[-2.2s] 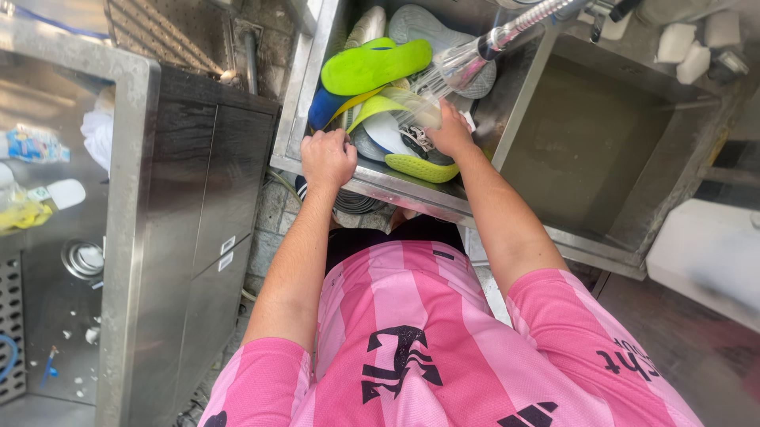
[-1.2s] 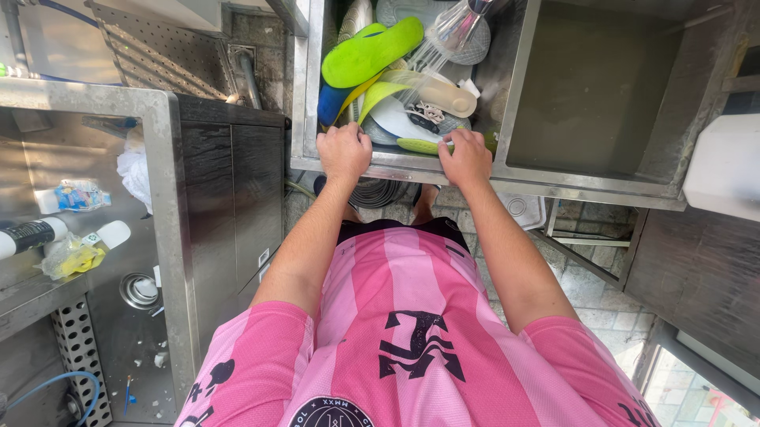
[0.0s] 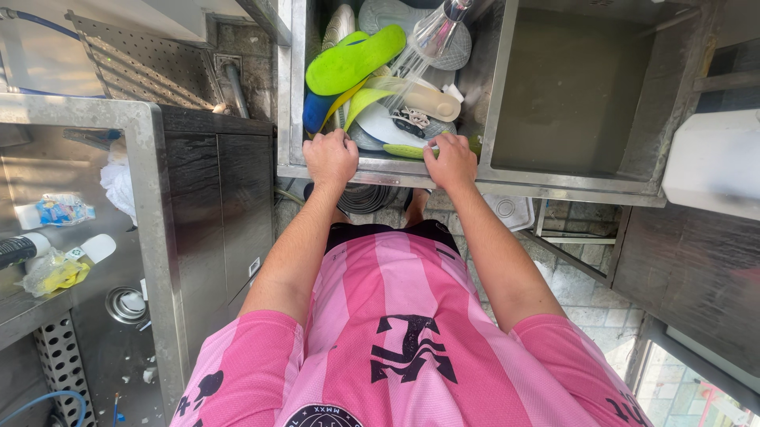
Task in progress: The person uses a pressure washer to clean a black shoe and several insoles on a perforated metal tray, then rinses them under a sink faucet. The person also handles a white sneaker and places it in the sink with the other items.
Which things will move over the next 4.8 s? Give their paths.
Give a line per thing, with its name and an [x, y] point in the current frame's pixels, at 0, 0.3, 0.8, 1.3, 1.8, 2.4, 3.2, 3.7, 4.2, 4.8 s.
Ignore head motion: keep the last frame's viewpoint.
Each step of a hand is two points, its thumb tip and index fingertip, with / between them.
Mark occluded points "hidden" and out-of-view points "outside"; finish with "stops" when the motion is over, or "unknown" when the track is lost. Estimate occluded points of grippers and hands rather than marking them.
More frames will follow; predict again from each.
beige insole with yellow underside: [422, 98] [422, 98] [422, 98] [422, 98] [422, 98] [422, 98] [422, 98] [422, 98] [419, 98] [417, 132]
left hand: [348, 141]/[345, 143] [347, 142]/[344, 142] [397, 70]/[406, 69] [404, 26]/[414, 50] [391, 35]/[401, 56] [378, 96]/[368, 110] [361, 136]/[355, 139] [358, 137]/[353, 140] [356, 136]/[349, 130] [425, 89]/[424, 78]
right hand: [426, 150]/[432, 146] [426, 151]/[431, 148] [426, 150]/[431, 146] [428, 150]/[433, 149] [428, 149]/[433, 149] [429, 149]/[435, 143] [409, 52]/[406, 64] [411, 66]/[410, 84] [408, 79]/[407, 84] [437, 100]/[432, 88]

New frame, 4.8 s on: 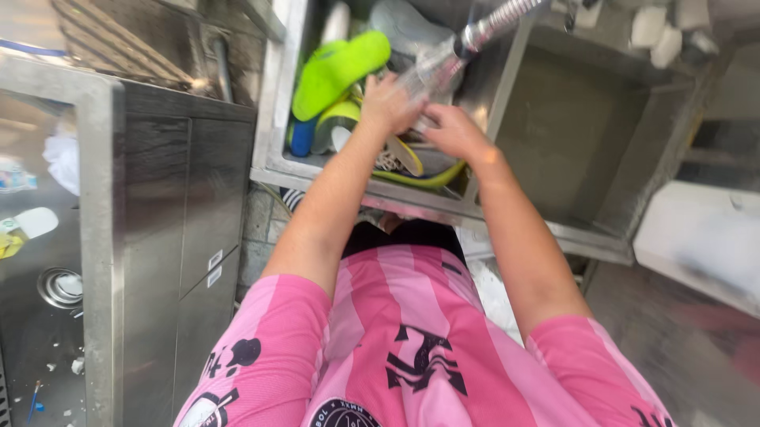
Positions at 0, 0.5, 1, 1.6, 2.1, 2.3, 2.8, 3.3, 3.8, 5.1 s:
white sneaker: [425, 122] [426, 128] [426, 130] [427, 130] [427, 131] [429, 131] [430, 135] [427, 144] [410, 99] [422, 104]
left hand: [415, 106]/[416, 94] [414, 106]/[405, 85] [413, 108]/[406, 88] [413, 108]/[408, 87] [416, 110]/[410, 86] [416, 108]/[414, 84] [416, 112]/[415, 89] [412, 120]/[411, 98] [400, 121]/[398, 105] [413, 109]/[406, 68]

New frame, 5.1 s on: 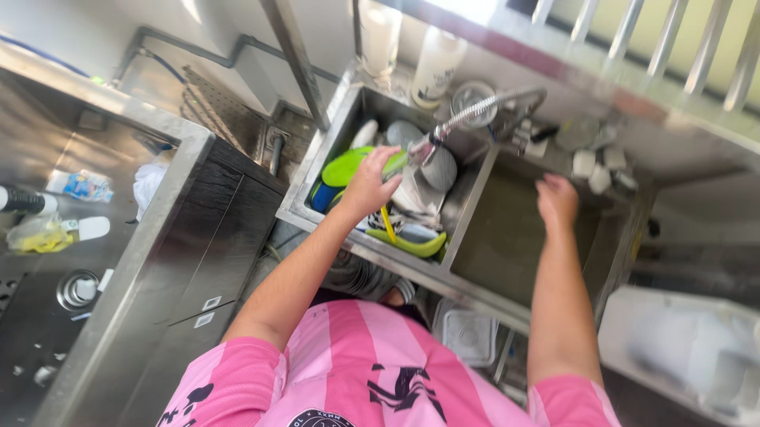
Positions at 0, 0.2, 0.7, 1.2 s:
metal drain strainer: [625, 181] [626, 183] [631, 179] [672, 177]
left hand: [399, 179]/[399, 152] [391, 196]/[390, 183] [357, 235]/[353, 224] [347, 237]/[344, 226]
right hand: [538, 178]/[545, 170] [615, 190]/[638, 183] [623, 192]/[643, 173] [659, 177]/[680, 175]

